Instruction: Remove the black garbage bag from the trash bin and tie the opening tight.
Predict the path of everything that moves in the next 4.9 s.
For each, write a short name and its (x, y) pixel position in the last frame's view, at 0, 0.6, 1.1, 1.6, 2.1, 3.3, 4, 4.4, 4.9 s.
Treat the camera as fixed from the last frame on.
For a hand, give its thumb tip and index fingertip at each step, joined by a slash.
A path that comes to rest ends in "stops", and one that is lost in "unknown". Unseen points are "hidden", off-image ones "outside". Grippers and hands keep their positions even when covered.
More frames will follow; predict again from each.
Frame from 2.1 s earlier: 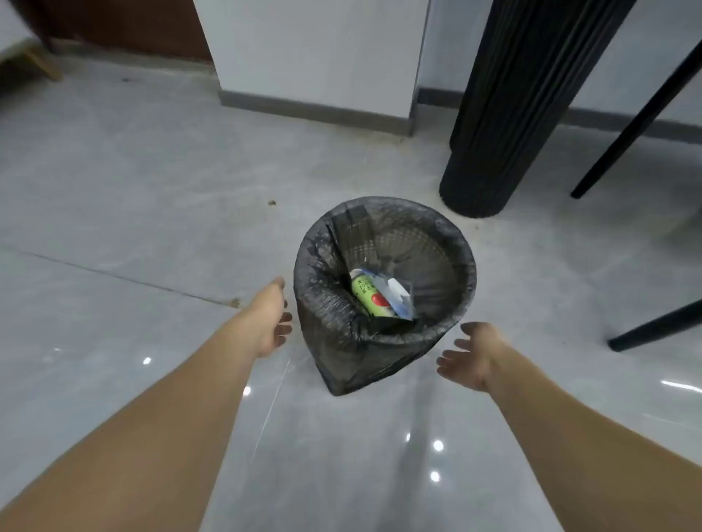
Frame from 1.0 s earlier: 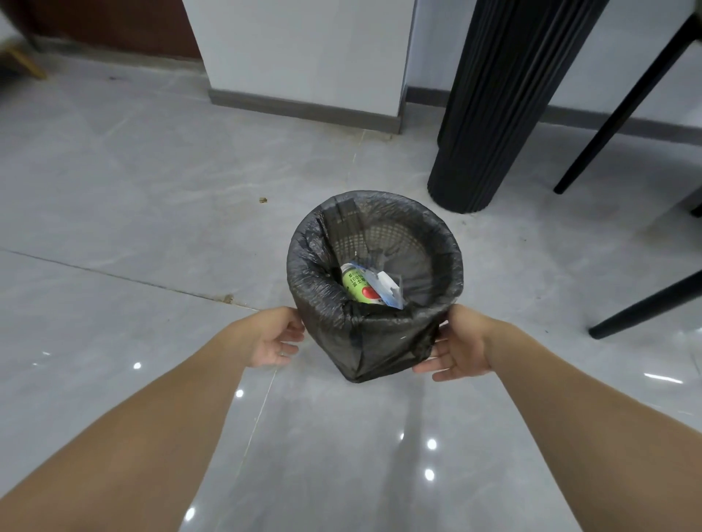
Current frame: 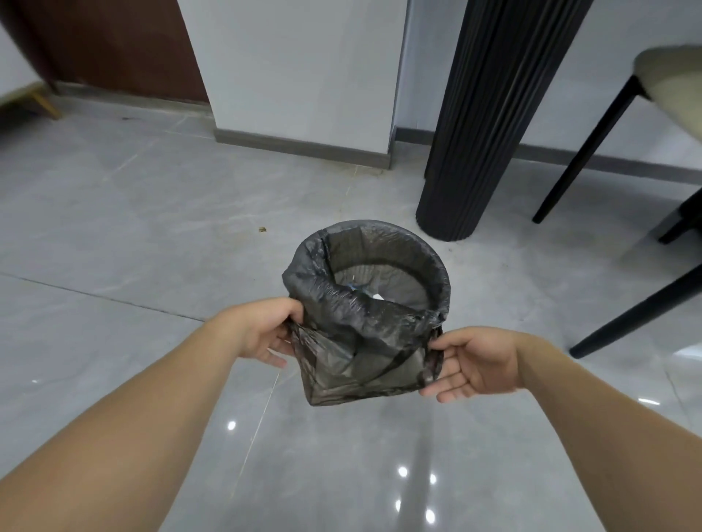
black garbage bag: (364, 314) (374, 279) (372, 268) (372, 281) (369, 268) (379, 285) (366, 304) (392, 241) (601, 181)
left hand: (301, 326)/(311, 333) (286, 267)/(286, 274) (287, 219)/(290, 221) (328, 268)/(306, 267) (293, 206)/(301, 225) (361, 283)/(335, 215) (299, 299)/(290, 284) (334, 191)/(332, 209) (610, 104)/(590, 129)
right hand: (431, 351)/(420, 373) (477, 265)/(468, 272) (456, 211)/(442, 219) (430, 223)/(444, 228) (433, 268)/(443, 252) (479, 231)/(470, 245) (444, 301)/(444, 278) (482, 190)/(458, 192) outside

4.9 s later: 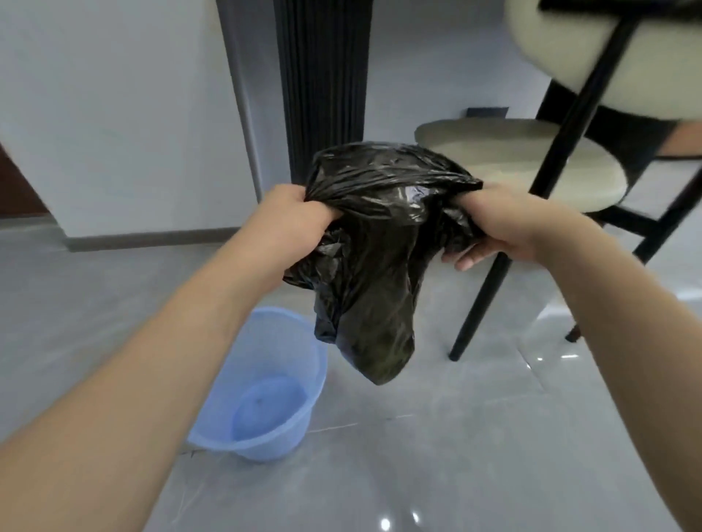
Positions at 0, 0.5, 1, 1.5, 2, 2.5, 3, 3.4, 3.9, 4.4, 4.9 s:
black garbage bag: (378, 247) (469, 409) (486, 395) (466, 421) (438, 461) (430, 461) (430, 442) (422, 430) (413, 425) (408, 434) (417, 428)
left hand: (345, 209)/(341, 226) (396, 368)/(390, 380) (441, 339)/(442, 342) (468, 387)/(445, 359) (379, 469)/(370, 463) (391, 475)/(384, 487) (373, 472)/(394, 477) (380, 425)/(382, 415) (380, 487)/(380, 459) (373, 475)/(357, 485) (365, 390)/(364, 404)
right hand: (443, 204)/(430, 223) (568, 385)/(558, 396) (615, 379)/(605, 375) (527, 389)/(529, 395) (491, 514)/outside (470, 492)/(477, 523) (460, 415)/(468, 432) (463, 428)/(455, 447) (419, 389)/(409, 367) (396, 426)/(373, 415) (423, 425)/(413, 426)

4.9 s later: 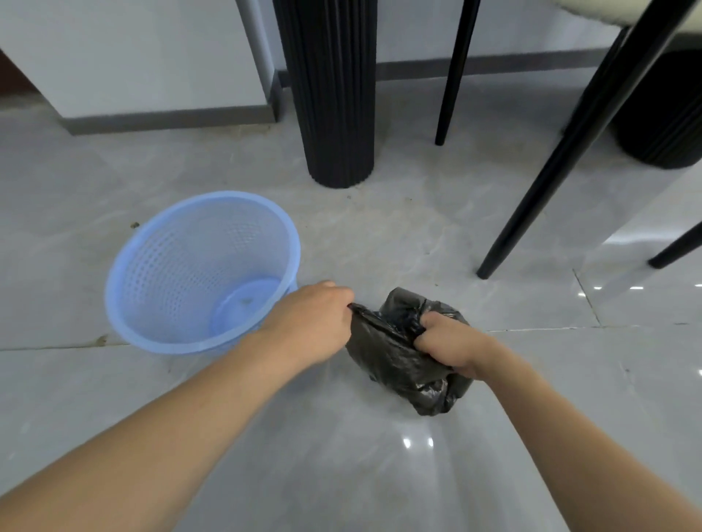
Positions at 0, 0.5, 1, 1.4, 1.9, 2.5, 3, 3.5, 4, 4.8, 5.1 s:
black garbage bag: (408, 353) (408, 334) (383, 399) (392, 397) (391, 399) (385, 384) (388, 372) (390, 371) (390, 365) (390, 365) (396, 364)
left hand: (342, 302)/(336, 319) (346, 277)/(341, 291) (348, 282)/(355, 296) (354, 332)/(365, 330) (350, 329)/(362, 333) (370, 350)/(361, 328) (357, 340)/(361, 338) (358, 331)/(371, 328) (353, 331)/(362, 332) (379, 355)/(374, 328) (382, 356)/(373, 366)
right hand: (420, 350)/(407, 349) (427, 319)/(395, 284) (385, 386)/(381, 384) (399, 403)/(414, 398) (405, 369)/(410, 368) (403, 337)/(404, 338) (398, 331)/(394, 311) (399, 344)/(399, 364) (415, 342)/(415, 337) (418, 336)/(429, 341) (417, 334)/(437, 345)

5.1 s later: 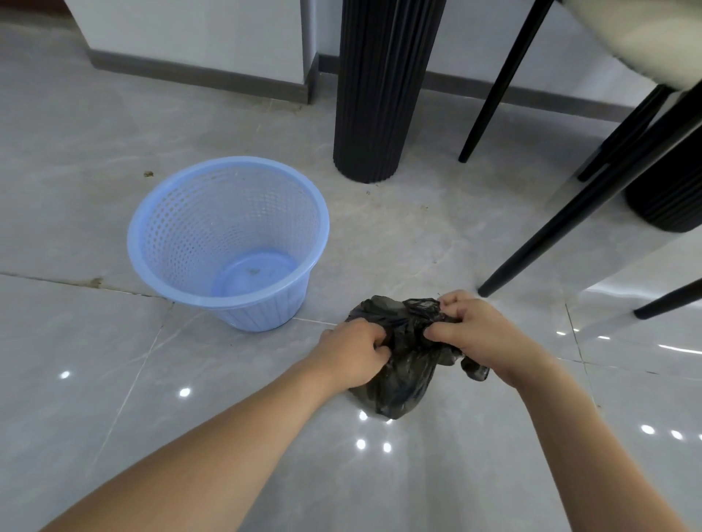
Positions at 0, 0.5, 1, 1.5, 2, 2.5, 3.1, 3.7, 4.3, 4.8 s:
black garbage bag: (399, 358) (398, 356) (394, 352) (397, 353) (400, 357) (392, 352) (389, 355) (388, 341) (399, 320) (390, 345)
left hand: (386, 348)/(376, 356) (365, 325)/(367, 338) (346, 327)/(362, 314) (364, 330)/(377, 328) (414, 346)/(398, 341) (339, 314)/(348, 309) (359, 333)/(324, 357) (369, 332)/(356, 345) (378, 347)/(362, 358) (356, 331)/(354, 341)
right hand: (427, 333)/(444, 347) (437, 333)/(440, 341) (436, 336)/(428, 345) (431, 327)/(419, 340) (425, 317)/(410, 339) (454, 282)/(450, 314) (426, 308)/(439, 327) (433, 289)/(424, 298) (422, 291)/(400, 290) (378, 321)/(406, 352)

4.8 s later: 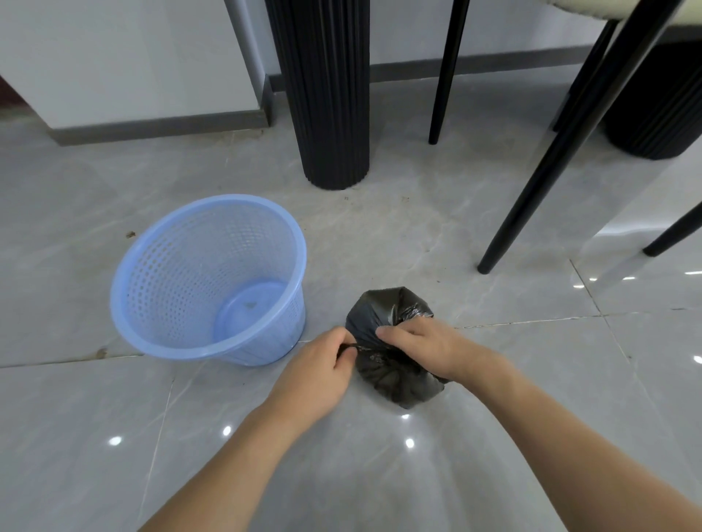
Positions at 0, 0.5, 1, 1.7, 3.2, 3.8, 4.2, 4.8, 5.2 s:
black garbage bag: (394, 350) (378, 368) (378, 368) (376, 378) (400, 376) (395, 367) (395, 371) stops
left hand: (356, 344)/(356, 354) (353, 335)/(364, 339) (348, 325)/(353, 331) (352, 318)/(353, 325) (358, 354)/(360, 366) (350, 350)/(355, 345) (381, 340)/(376, 339) (362, 336)/(357, 347) (351, 333)/(364, 337)
right hand: (375, 329)/(412, 353) (388, 371)/(406, 372) (395, 336)/(395, 326) (386, 341)/(379, 331) (404, 328)/(428, 336) (415, 340)/(409, 335) (407, 354)/(397, 349) (401, 344)/(392, 325) (396, 332)/(393, 325)

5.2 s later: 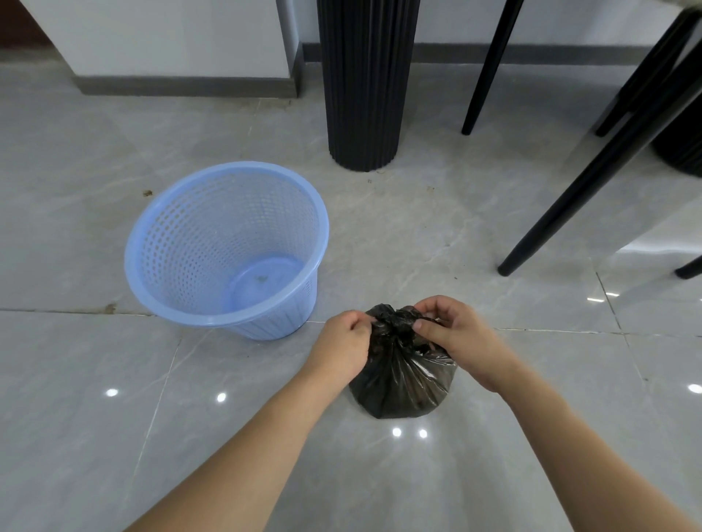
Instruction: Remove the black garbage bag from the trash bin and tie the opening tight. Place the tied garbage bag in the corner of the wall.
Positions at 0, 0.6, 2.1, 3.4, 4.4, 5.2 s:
black garbage bag: (401, 364) (403, 366) (421, 254) hidden hidden hidden
left hand: (365, 319)/(378, 325) (377, 330)/(374, 349) (375, 225)/(371, 233) unknown
right hand: (412, 324)/(409, 317) (414, 316)/(400, 300) (455, 203)/(437, 200) unknown

